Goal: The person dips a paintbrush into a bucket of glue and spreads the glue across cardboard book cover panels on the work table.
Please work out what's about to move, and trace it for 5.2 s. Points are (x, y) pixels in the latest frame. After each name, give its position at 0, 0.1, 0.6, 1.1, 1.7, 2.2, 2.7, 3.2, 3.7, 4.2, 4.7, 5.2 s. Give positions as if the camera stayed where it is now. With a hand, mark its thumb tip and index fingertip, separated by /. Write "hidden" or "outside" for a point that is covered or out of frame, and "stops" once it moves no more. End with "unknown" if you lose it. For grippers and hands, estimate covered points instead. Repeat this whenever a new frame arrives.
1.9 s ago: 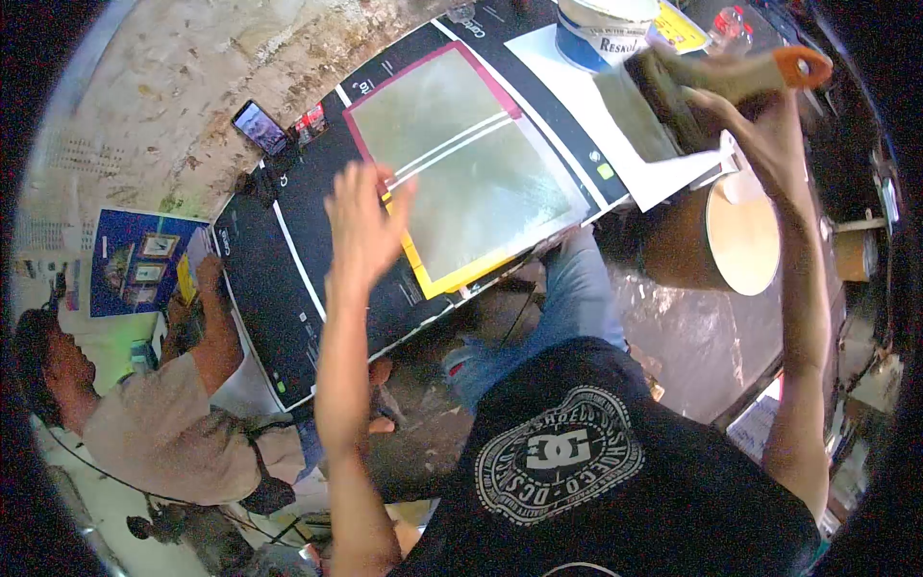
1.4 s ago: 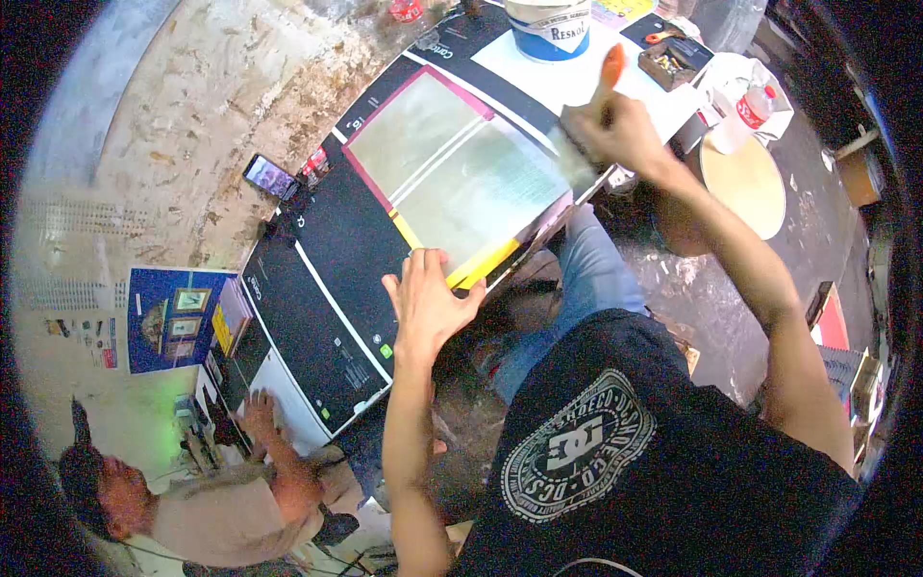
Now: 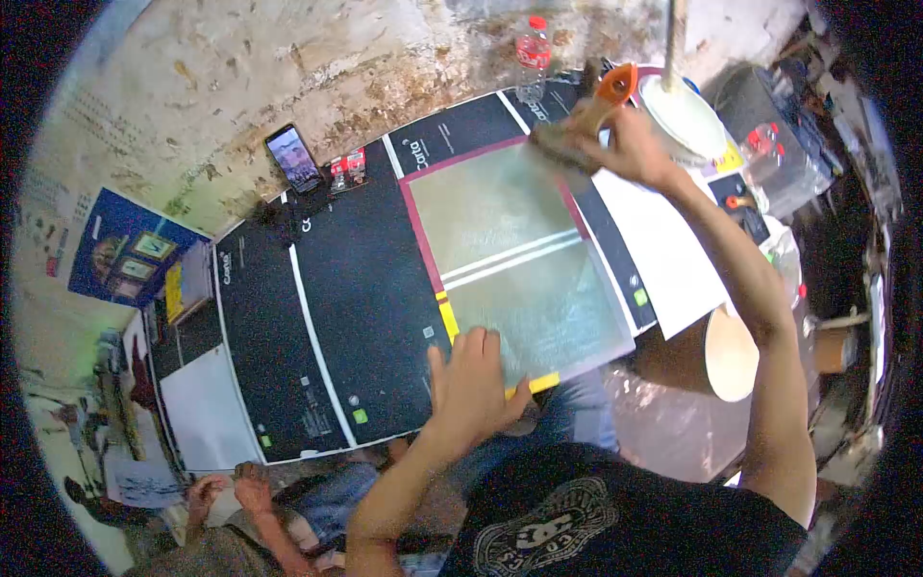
paintbrush with orange-tipped handle: (584, 125) (552, 161) (492, 92) (378, 115) (427, 255) (562, 235) (724, 297) (691, 197) (541, 133) (441, 159) (368, 108) (395, 115)
cardboard book cover with maroon and yellow edges: (512, 257) (512, 257) (512, 257) (512, 257) (512, 257) (512, 257) (512, 257) (489, 259) (487, 257) (491, 253) (501, 250) (497, 250)
left hand: (523, 380)/(495, 339) (523, 379)/(495, 336) (521, 377)/(490, 335) (524, 376)/(492, 337) (527, 388)/(494, 339) (535, 387)/(501, 339) (534, 373)/(509, 336) (416, 275)/(412, 279) (416, 273)/(414, 280) (414, 275)/(412, 280) (422, 274)/(421, 278) (419, 266)/(421, 274)
right hand: (569, 153)/(568, 141) (552, 175)/(545, 163) (494, 121)/(489, 108) (392, 141)/(388, 125) (435, 273)/(443, 260) (569, 222)/(582, 233) (715, 292)/(712, 293) (689, 191)/(682, 191) (531, 135)/(533, 121) (440, 168)/(440, 155) (375, 121)/(377, 105) (382, 124)/(397, 108)

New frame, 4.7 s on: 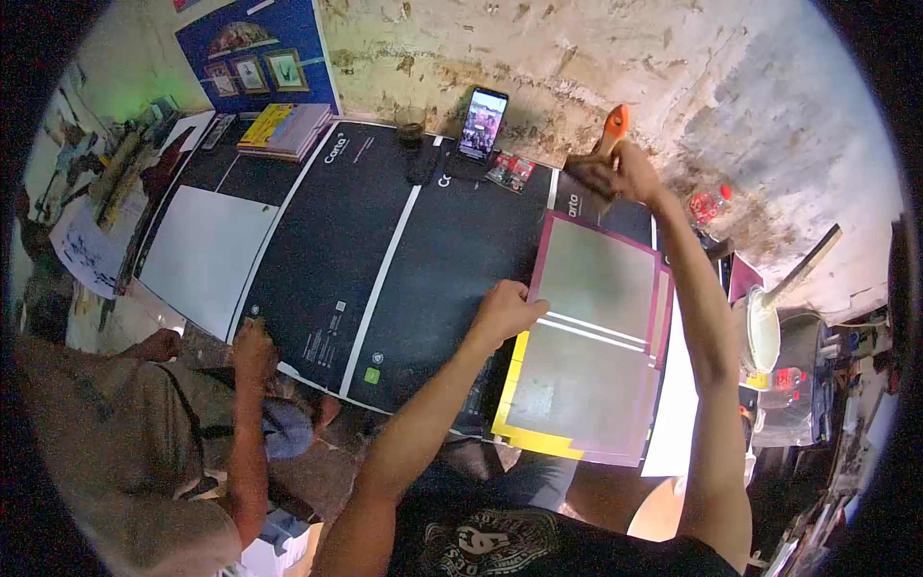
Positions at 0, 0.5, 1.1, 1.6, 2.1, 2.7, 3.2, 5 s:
paintbrush with orange-tipped handle: (601, 156) (614, 179) (726, 259) (780, 424) (747, 473) (719, 517) (715, 543) (743, 451)
cardboard book cover with maroon and yellow edges: (591, 332) (593, 331) (588, 328) (494, 296) (221, 234) stops
left hand: (539, 308)/(529, 308) (544, 302)/(535, 307) (545, 307)/(529, 310) (448, 294)/(444, 297) (378, 239)/(360, 217) (596, 327)/(594, 274) (667, 391)/(674, 348) (464, 386)/(435, 358)
right hand: (600, 170)/(606, 159) (604, 178)/(615, 174) (720, 252)/(726, 266) (784, 424)/(780, 416) (756, 488)/(759, 478) (727, 524)/(720, 520) (726, 549)/(720, 543) (735, 489)/(753, 498)

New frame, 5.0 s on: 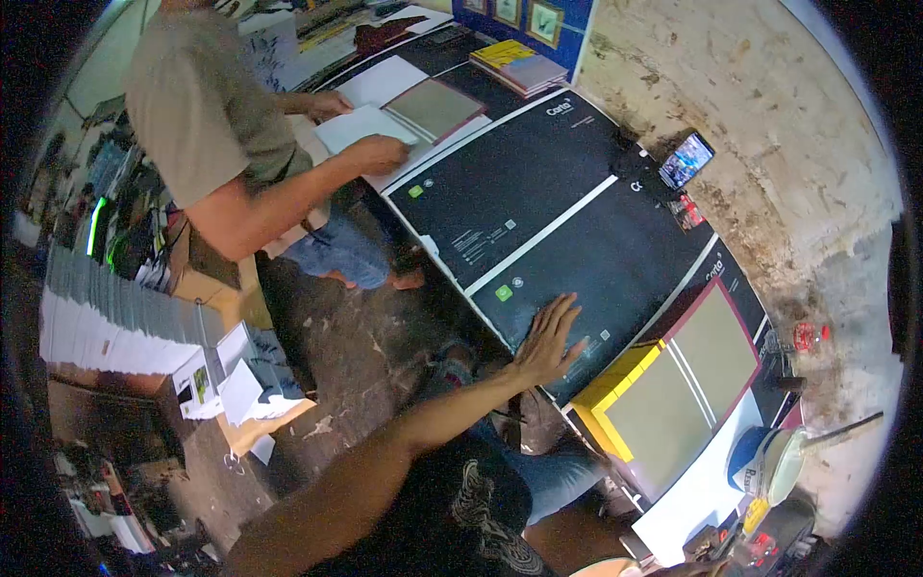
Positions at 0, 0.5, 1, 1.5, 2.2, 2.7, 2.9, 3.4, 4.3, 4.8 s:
paintbrush with orange-tipped handle: (725, 548) hidden hidden hidden hidden outside outside outside outside (804, 474)

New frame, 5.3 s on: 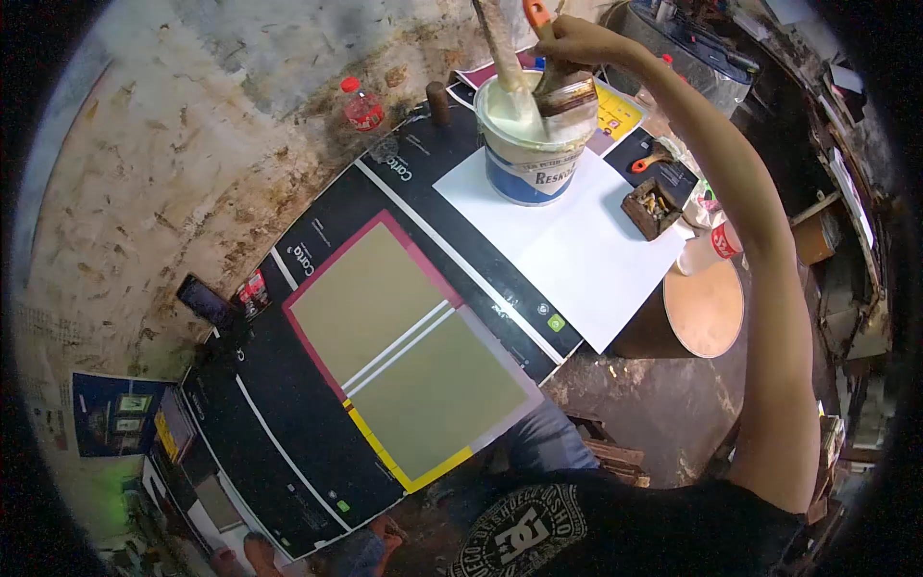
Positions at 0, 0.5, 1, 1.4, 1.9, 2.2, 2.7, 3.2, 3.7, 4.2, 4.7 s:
paintbrush with orange-tipped handle: (557, 72) (461, 46) (377, 288) (342, 338) (452, 335) (521, 189) (379, 241) (644, 231) (661, 250) (406, 373) (445, 386)
left hand: (261, 545)/(265, 534) (313, 516)/(296, 492) (391, 470)/(372, 456) (382, 475)/(365, 452) (386, 480)/(367, 458) (382, 476)/(367, 457) (392, 472)/(375, 451) (274, 405)/(251, 401) (192, 308)/(163, 320) (398, 483)/(375, 465) (398, 484)/(384, 472)
right hand: (525, 52)/(552, 56) (497, 53)/(450, 19) (366, 284)/(384, 280) (357, 348)/(345, 346) (446, 326)/(457, 317) (538, 196)/(523, 178) (363, 252)/(386, 235) (652, 237)/(660, 210) (663, 259)/(686, 235) (405, 377)/(398, 345) (456, 390)/(444, 385)

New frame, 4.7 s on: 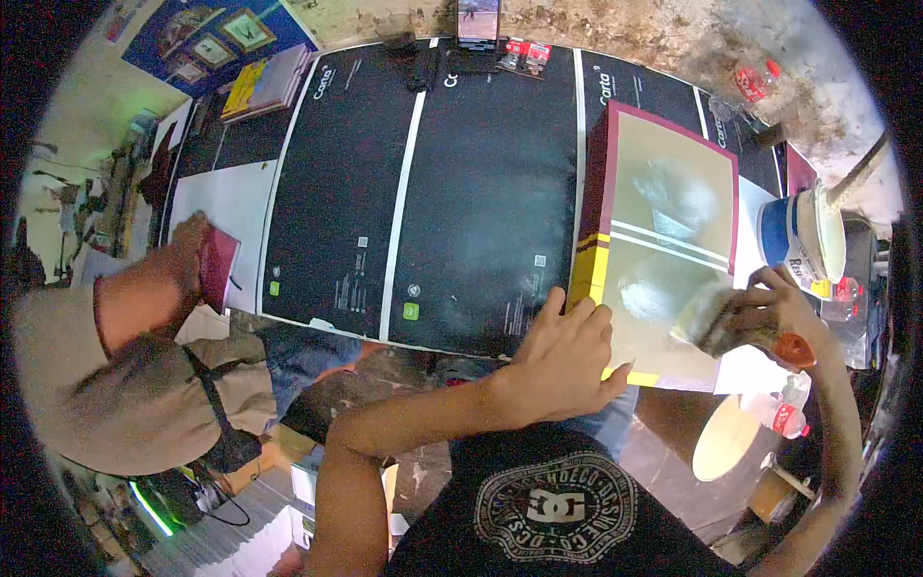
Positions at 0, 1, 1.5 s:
paintbrush with orange-tipped handle: (738, 327) (706, 186) (679, 67)
left hand: (622, 368)/(595, 340) (619, 359)/(594, 329) (619, 358)/(598, 319)
right hand: (746, 338)/(738, 325) (720, 199)/(716, 181) (687, 84)/(688, 66)

